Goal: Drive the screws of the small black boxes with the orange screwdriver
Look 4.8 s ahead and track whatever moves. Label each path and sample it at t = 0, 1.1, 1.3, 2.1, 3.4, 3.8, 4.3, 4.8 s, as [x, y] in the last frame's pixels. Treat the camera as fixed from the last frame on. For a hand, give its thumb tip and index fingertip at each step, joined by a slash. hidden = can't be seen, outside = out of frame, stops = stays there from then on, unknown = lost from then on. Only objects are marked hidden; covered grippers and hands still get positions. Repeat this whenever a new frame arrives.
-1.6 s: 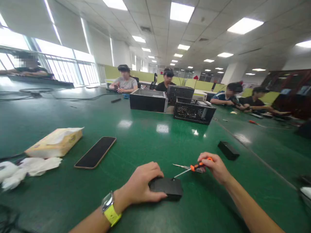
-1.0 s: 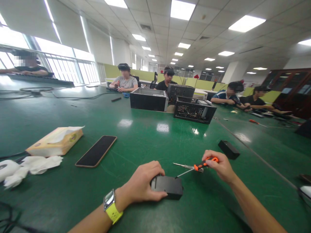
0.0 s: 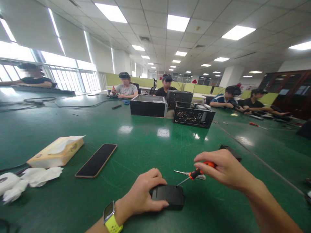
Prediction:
orange and black screwdriver: [197, 173] [197, 177] [192, 173] [181, 180] [178, 193] [179, 187] [200, 188] [198, 187]
clear tester screwdriver: [189, 174] [189, 174] [189, 174] [189, 174] [189, 174] [189, 174] [189, 174] [195, 170]
right hand: [197, 167]/[196, 166] [200, 175]/[213, 177] [200, 173]/[197, 169] [191, 171]/[198, 175] [189, 194]/[199, 191] [191, 179]/[201, 180] [213, 193]/[213, 191] [204, 174]/[204, 175]

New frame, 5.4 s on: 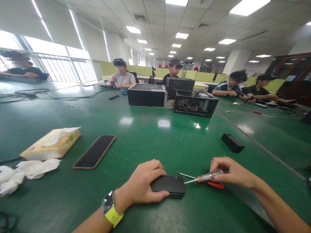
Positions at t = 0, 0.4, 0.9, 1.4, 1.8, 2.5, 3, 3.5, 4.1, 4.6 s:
small black box: [168, 186] [168, 187] [168, 184] [168, 186] [141, 130] [132, 130] stops
small black box: [232, 143] [232, 143] [232, 143] [232, 143] [232, 143] [214, 141] [167, 185] stops
orange and black screwdriver: [203, 181] [203, 181] [203, 181] [203, 181] [203, 181] [203, 181] [203, 181] [199, 177] [194, 166] [193, 164]
clear tester screwdriver: [205, 177] [198, 183] [191, 187] [199, 155] [196, 155] stops
left hand: [169, 194]/[167, 180] [169, 195]/[167, 180] [168, 193]/[166, 179] [169, 202]/[168, 180] [142, 132]/[138, 129] [153, 149]/[150, 136] [165, 197]/[165, 176] [164, 192]/[166, 176] stops
right hand: [214, 178]/[214, 176] [209, 184]/[210, 185] [200, 191]/[198, 190] [204, 159]/[204, 162] [216, 143]/[221, 138] [215, 143]/[217, 138] [185, 193]/[179, 166] [199, 178]/[199, 172] [193, 164]/[187, 162] [197, 169]/[197, 164]

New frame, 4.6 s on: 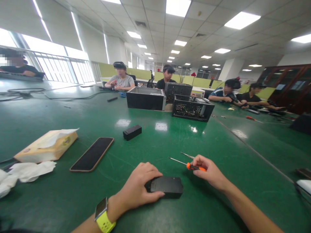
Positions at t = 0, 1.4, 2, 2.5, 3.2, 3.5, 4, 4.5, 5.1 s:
orange and black screwdriver: [191, 167] [200, 168] [192, 163] [193, 165] [193, 166] [191, 166] [194, 164] [193, 162] [194, 162]
left hand: [163, 194]/[164, 178] [165, 195]/[165, 175] [166, 199]/[165, 177] [166, 198]/[165, 176] [165, 198]/[164, 177] [166, 198]/[164, 177] [166, 198]/[164, 177] [166, 200]/[165, 177] [163, 194]/[165, 177]
right hand: [195, 172]/[194, 167] [206, 160]/[207, 163] [191, 160]/[202, 160] [196, 158]/[213, 164] [199, 161]/[204, 163] [199, 166]/[198, 163] [196, 158]/[214, 163] [199, 160]/[201, 158] [200, 160]/[201, 158]

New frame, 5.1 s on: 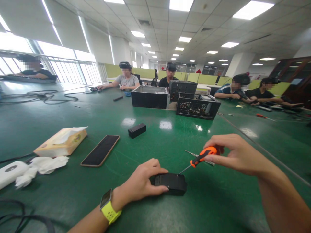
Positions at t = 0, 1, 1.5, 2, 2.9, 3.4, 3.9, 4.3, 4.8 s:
orange and black screwdriver: [198, 160] [200, 158] [200, 160] [197, 159] [191, 166] [190, 166] [189, 170] [186, 174] [189, 172]
right hand: [205, 158]/[206, 156] [206, 154]/[207, 154] [204, 154]/[206, 155] [202, 153]/[204, 154] [196, 160]/[196, 160] [195, 160]/[196, 159] [199, 169]/[192, 161] [196, 175]/[187, 166] [199, 174]/[188, 166]

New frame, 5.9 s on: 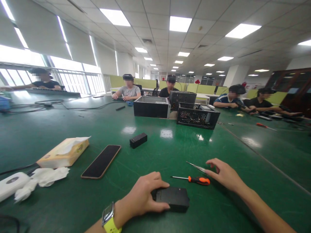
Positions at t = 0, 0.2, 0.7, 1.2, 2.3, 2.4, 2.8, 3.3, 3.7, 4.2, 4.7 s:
clear tester screwdriver: [201, 169] [203, 165] [209, 186] [208, 186] [212, 194] [212, 195] [215, 193] [210, 192] [211, 194] [199, 201] [199, 179]
right hand: [205, 171]/[205, 167] [207, 168]/[209, 170] [215, 186]/[215, 184] [214, 187]/[214, 185] [216, 203]/[211, 198] [216, 202]/[211, 200] [217, 199]/[213, 199] [214, 198]/[209, 198] [213, 200]/[211, 202] [200, 210]/[204, 210] [204, 186]/[202, 192]

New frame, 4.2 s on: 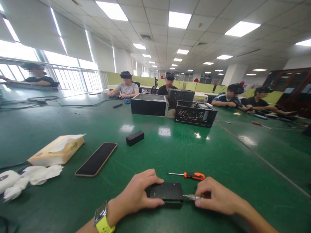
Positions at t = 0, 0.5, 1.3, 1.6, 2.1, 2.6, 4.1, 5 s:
small black box: [135, 138] [135, 138] [135, 138] [135, 138] [135, 137] [147, 159] [162, 189] [161, 188]
small black box: [166, 194] [167, 195] [183, 175] [232, 152] [241, 156] stops
orange and black screwdriver: [188, 175] [188, 175] [188, 175] [188, 175] [188, 175] [188, 175] [196, 175] [193, 169]
clear tester screwdriver: [193, 197] [194, 176] [199, 176] [242, 155] [248, 155] [202, 160] [194, 158] [194, 158]
left hand: [164, 205]/[163, 185] [164, 205]/[165, 187] [159, 187]/[159, 169] [146, 166]/[145, 158] [134, 140]/[126, 133] [144, 165]/[144, 154] [160, 195]/[163, 182] [161, 195]/[162, 180]
right hand: [194, 206]/[198, 206] [198, 183]/[197, 188] [187, 182]/[185, 171] [231, 153]/[237, 154] [237, 151]/[244, 153] [203, 161]/[202, 161] [199, 172]/[199, 174] [195, 170]/[197, 171]

